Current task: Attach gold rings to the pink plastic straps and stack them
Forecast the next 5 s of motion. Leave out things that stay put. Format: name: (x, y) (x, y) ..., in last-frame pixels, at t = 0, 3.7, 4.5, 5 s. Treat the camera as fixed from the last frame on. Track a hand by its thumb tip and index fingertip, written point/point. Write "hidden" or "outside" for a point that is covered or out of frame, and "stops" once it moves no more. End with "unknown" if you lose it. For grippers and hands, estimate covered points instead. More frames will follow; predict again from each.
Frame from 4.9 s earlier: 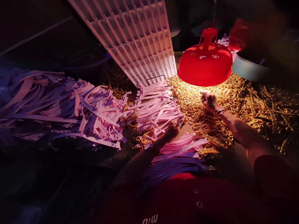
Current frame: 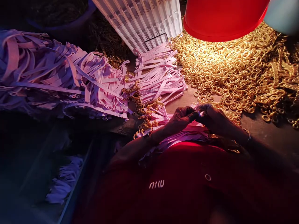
pink plastic strap: hidden (174, 95) (185, 87) (184, 89)
left hand: (207, 115)/(197, 118) (189, 93)/(186, 94) (198, 87)/(191, 90) (197, 91)/(189, 92)

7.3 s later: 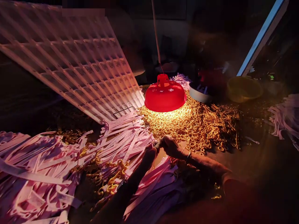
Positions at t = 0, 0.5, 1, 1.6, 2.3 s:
pink plastic strap: (153, 147) hidden hidden (157, 147) (169, 167)
right hand: (159, 146)/(160, 146) (169, 121)/(170, 122) (162, 138)/(165, 138) (160, 139)/(166, 141) (171, 173)/(171, 163)

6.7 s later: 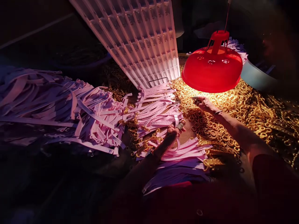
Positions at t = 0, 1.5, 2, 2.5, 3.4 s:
pink plastic strap: (177, 128) (185, 127) (186, 128) (186, 129) (189, 128)
right hand: (192, 101)/(191, 101) (191, 125)/(194, 125) (207, 106)/(206, 105) (204, 121)/(204, 120) (197, 118)/(200, 123)

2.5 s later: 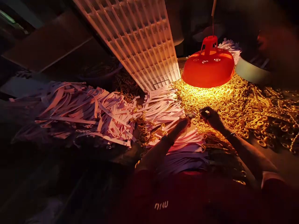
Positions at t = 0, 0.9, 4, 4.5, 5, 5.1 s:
pink plastic strap: hidden hidden (174, 122) (180, 112) (175, 124) (176, 124)
left hand: (195, 115)/(191, 119) (198, 117)/(194, 120) (174, 125)/(176, 127) (181, 118)/(180, 110) (188, 124)/(183, 127) (191, 124)/(185, 126)

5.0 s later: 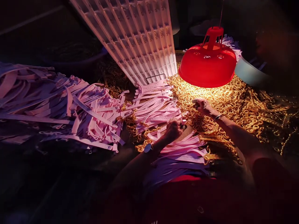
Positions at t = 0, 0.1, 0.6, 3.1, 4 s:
pink plastic strap: (172, 126) (173, 126) (172, 126) hidden (185, 125)
left hand: (186, 127)/(180, 129) (189, 127)/(183, 129) (189, 124)/(187, 125) unknown
right hand: (192, 106)/(193, 107) (195, 97)/(194, 98) (198, 98)/(195, 98) (190, 115)/(191, 121) (187, 132)/(186, 123)

